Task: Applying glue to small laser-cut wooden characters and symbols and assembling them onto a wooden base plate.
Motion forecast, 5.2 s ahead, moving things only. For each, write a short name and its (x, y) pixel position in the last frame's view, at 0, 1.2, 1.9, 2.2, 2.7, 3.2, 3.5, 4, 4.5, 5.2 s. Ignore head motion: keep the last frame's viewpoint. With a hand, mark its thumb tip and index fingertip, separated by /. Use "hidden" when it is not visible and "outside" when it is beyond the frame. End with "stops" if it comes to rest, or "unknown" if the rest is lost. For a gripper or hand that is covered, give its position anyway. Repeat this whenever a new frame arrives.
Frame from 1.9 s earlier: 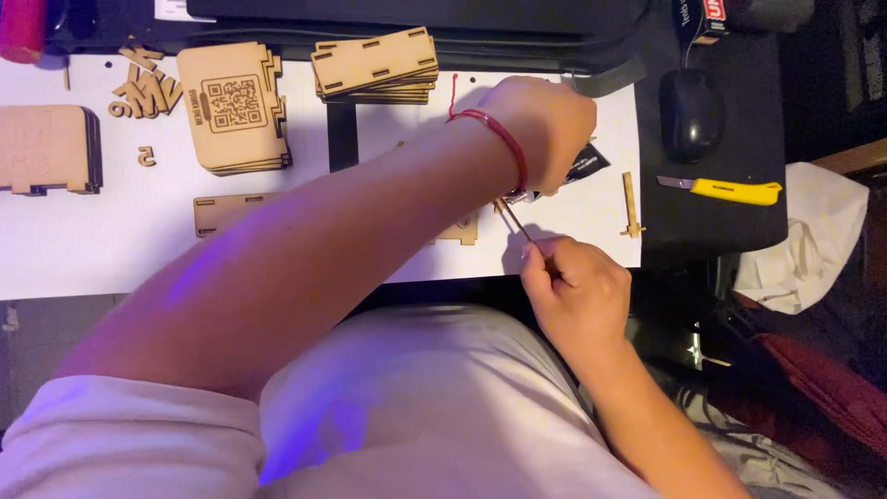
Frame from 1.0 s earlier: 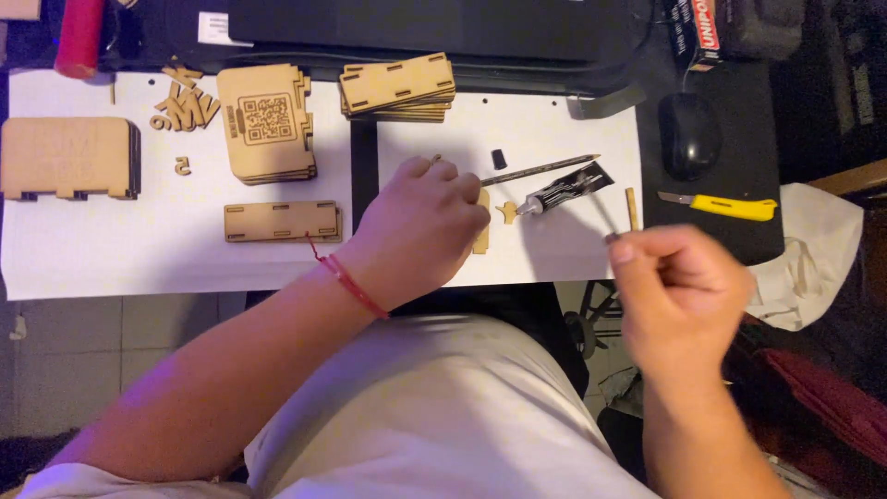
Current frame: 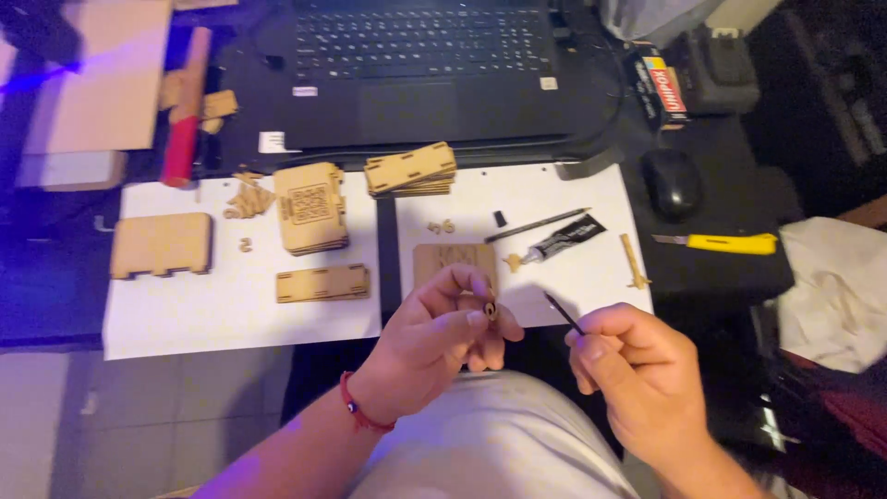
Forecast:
small wooden number 6: (491, 309) (507, 307) (534, 285) (537, 283) (541, 282) (551, 286) (555, 286) (551, 283) (548, 277) (542, 280)
thin wooden glue applicator stick: (565, 316) (582, 313) (605, 300) (594, 304) (612, 300) (613, 300) (620, 299) (612, 297) (607, 287) (615, 291)
left hand: (485, 319)/(481, 300) (502, 330)/(507, 300) (516, 310)/(530, 267) (518, 315)/(535, 270) (525, 312)/(538, 269) (537, 317)/(540, 276) (538, 317)/(538, 276) (542, 322)/(535, 270) (542, 318)/(534, 262) (531, 308)/(521, 271)
right hand: (585, 342)/(578, 342) (623, 330)/(618, 337) (656, 328)/(649, 324) (645, 335)/(640, 323) (670, 334)/(661, 322) (660, 328)/(656, 316) (675, 331)/(670, 315) (660, 327)/(658, 315) (655, 320)/(647, 313) (674, 331)/(655, 332)

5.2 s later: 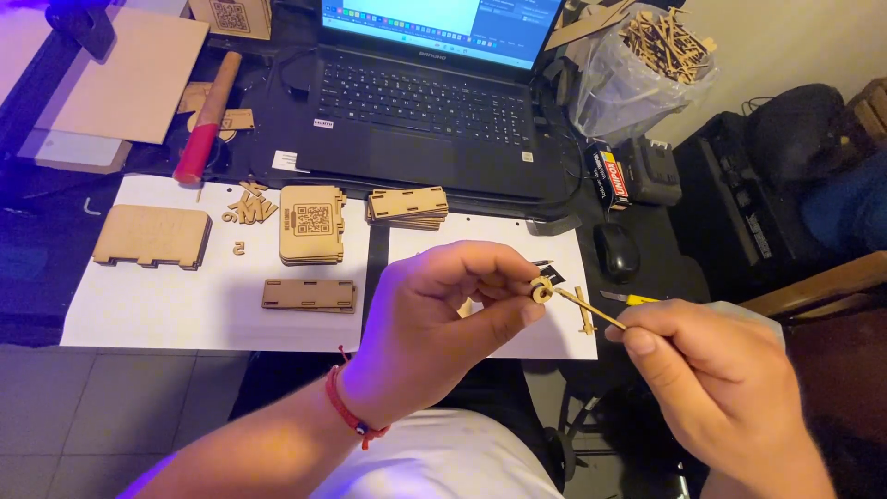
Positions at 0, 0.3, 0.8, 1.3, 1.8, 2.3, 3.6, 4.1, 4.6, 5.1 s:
thin wooden glue applicator stick: (589, 308) (579, 309) (584, 307) (579, 316) (584, 310) (595, 310) (595, 311) (583, 314) (626, 286) (717, 179)
right hand: (632, 337)/(616, 342) (618, 331)/(612, 331) (626, 330)/(618, 323) (622, 339)/(612, 329) (625, 332)/(619, 322) (637, 333)/(627, 330) (631, 333)/(628, 326) (621, 335)/(613, 322) (675, 310)/(667, 306) (777, 225)/(745, 221)

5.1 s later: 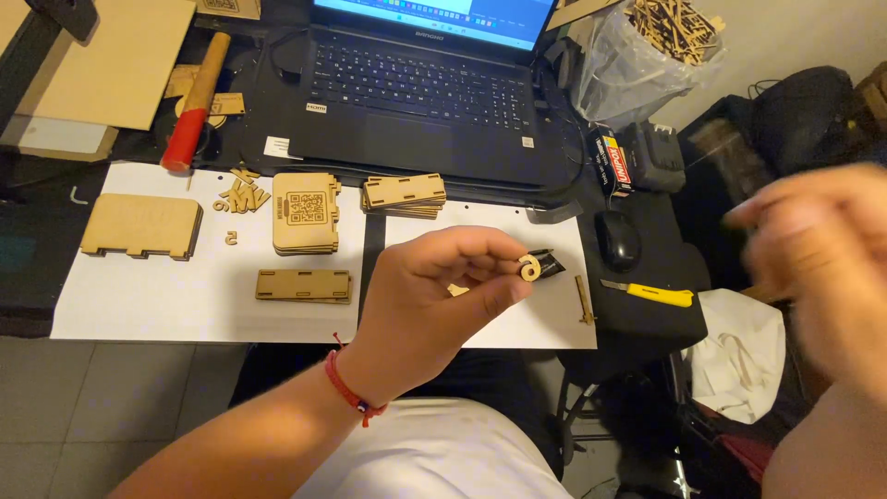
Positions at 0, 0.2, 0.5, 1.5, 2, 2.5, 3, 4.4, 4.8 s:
small wooden number 6: (529, 268) (528, 267) (534, 273) (547, 283) (552, 290) (521, 274) (540, 293) stops
thin wooden glue applicator stick: (728, 164) (608, 280) (629, 244) (593, 293) (653, 265) (636, 296) (620, 326) (595, 295) (593, 294)
left hand: (526, 285)/(523, 258) (522, 285)/(519, 253) (525, 286)/(525, 264) (543, 299)/(542, 271) (549, 308)/(546, 280) (517, 285)/(514, 266) (535, 309)/(534, 286) (539, 307)/(543, 283) (540, 305)/(547, 281)
right hand: (790, 212)/(756, 208) (656, 303)/(645, 308) (678, 271)/(671, 273) (638, 297)/(629, 291) (680, 294)/(659, 287) (848, 250)/(855, 252) (665, 335)/(655, 335) (636, 318)/(637, 303) (638, 312)/(639, 298)

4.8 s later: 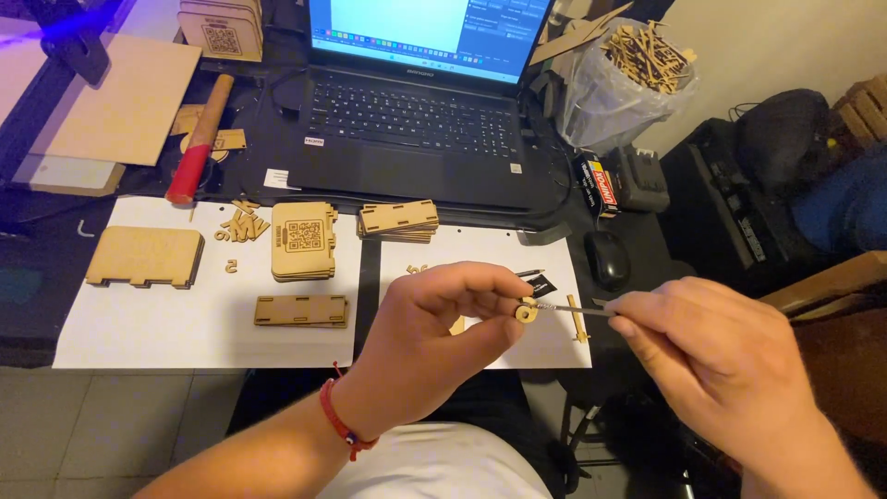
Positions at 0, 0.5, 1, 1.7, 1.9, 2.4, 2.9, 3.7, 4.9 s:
thin wooden glue applicator stick: (574, 309) (574, 295) (557, 291) (554, 293) (554, 274) (559, 294) (547, 292) (557, 298) (557, 292)
left hand: (522, 321)/(527, 297) (515, 323)/(511, 271) (514, 324)/(512, 272) (517, 317)/(512, 325) (512, 317)/(505, 331) (507, 311)/(504, 281) (506, 314)/(505, 265) (506, 312)/(499, 329) (504, 313)/(503, 279)
right hand: (616, 326)/(617, 312) (614, 313)/(614, 305) (601, 305)/(600, 296) (588, 308)/(586, 308) (598, 292)/(597, 288) (602, 305)/(602, 302) (587, 302)/(585, 302) (600, 306)/(595, 300) (598, 293)/(594, 285)

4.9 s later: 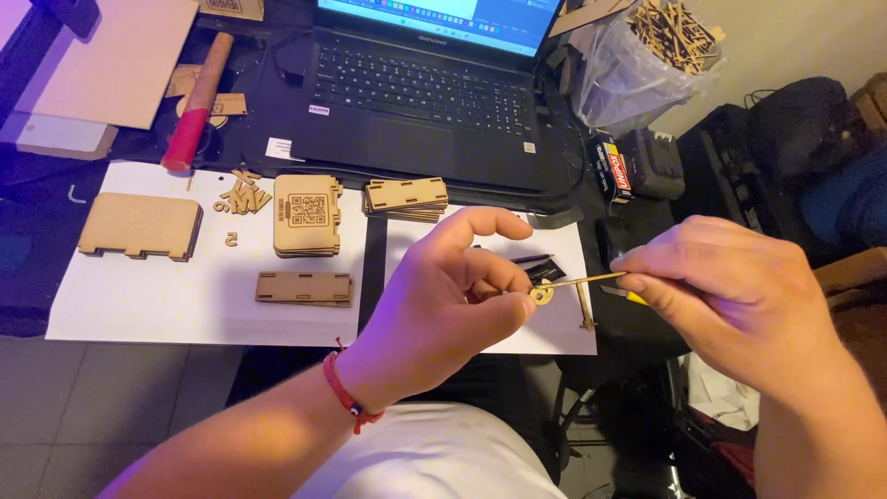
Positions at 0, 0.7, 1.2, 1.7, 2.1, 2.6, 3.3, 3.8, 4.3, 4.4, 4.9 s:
small wooden number 6: (542, 292) (541, 288) (536, 283) (528, 277) (522, 279) (549, 287) (541, 286) (522, 278) (418, 286) (423, 299) (433, 294)
thin wooden glue applicator stick: (582, 280) (557, 252) (723, 161) (651, 216) (599, 257) (574, 305) (573, 295) (599, 279) (525, 291) (513, 293) (465, 301)
left hand: (526, 301)/(526, 265) (525, 299)/(524, 239) (522, 290)/(521, 281) (515, 286)/(526, 256) (510, 288)/(522, 266) (542, 298)/(541, 282) (531, 296)/(530, 282) (512, 290)/(515, 268) (408, 293)/(417, 279) (413, 308)/(424, 293) (433, 295)/(432, 286)
right hand: (627, 283)/(621, 274) (597, 251)/(597, 249) (759, 192)/(781, 172) unknown

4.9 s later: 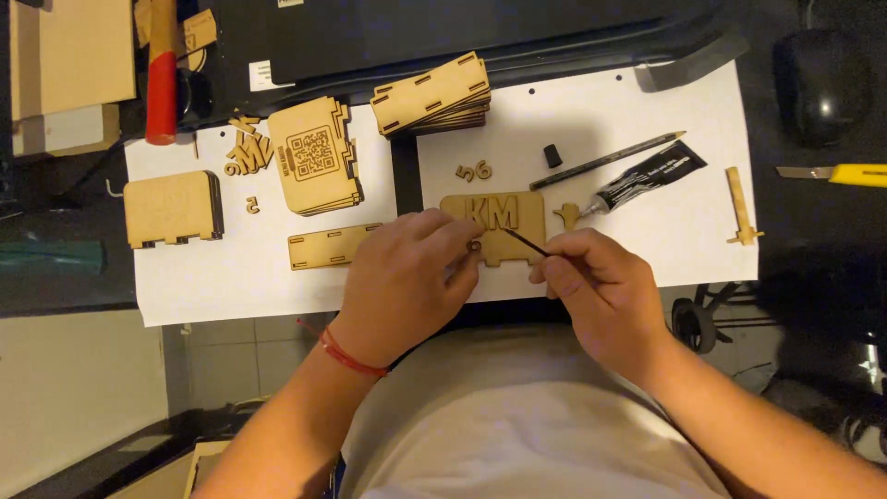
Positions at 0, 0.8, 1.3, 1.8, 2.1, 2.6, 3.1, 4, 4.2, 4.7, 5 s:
small wooden number 6: (474, 247) hidden hidden (468, 230) (468, 228) (474, 227) (468, 214) stops
thin wooden glue applicator stick: (527, 243) (516, 233) (490, 250) (518, 236) (511, 246) (501, 248) (500, 263) (495, 264) (498, 277) stops
left hand: (475, 247)/(475, 233) (479, 244)/(478, 228) (475, 247)/(468, 240) (441, 241)/(443, 234) (458, 231)/(458, 229) (470, 225)/(467, 223) (455, 216)/(456, 219) (458, 219)/(458, 224) (453, 216)/(471, 219) (452, 234)/(461, 231) (441, 229)/(445, 232)
right hand: (549, 254)/(537, 259) (540, 238)/(526, 241) (530, 242)/(517, 247) (539, 246)/(523, 249) (537, 253)/(512, 234) (524, 253)/(510, 233) (523, 260)/(514, 255) (516, 261)/(515, 259) (521, 267)/(525, 273) (518, 267)/(523, 279) (520, 268)/(518, 277)

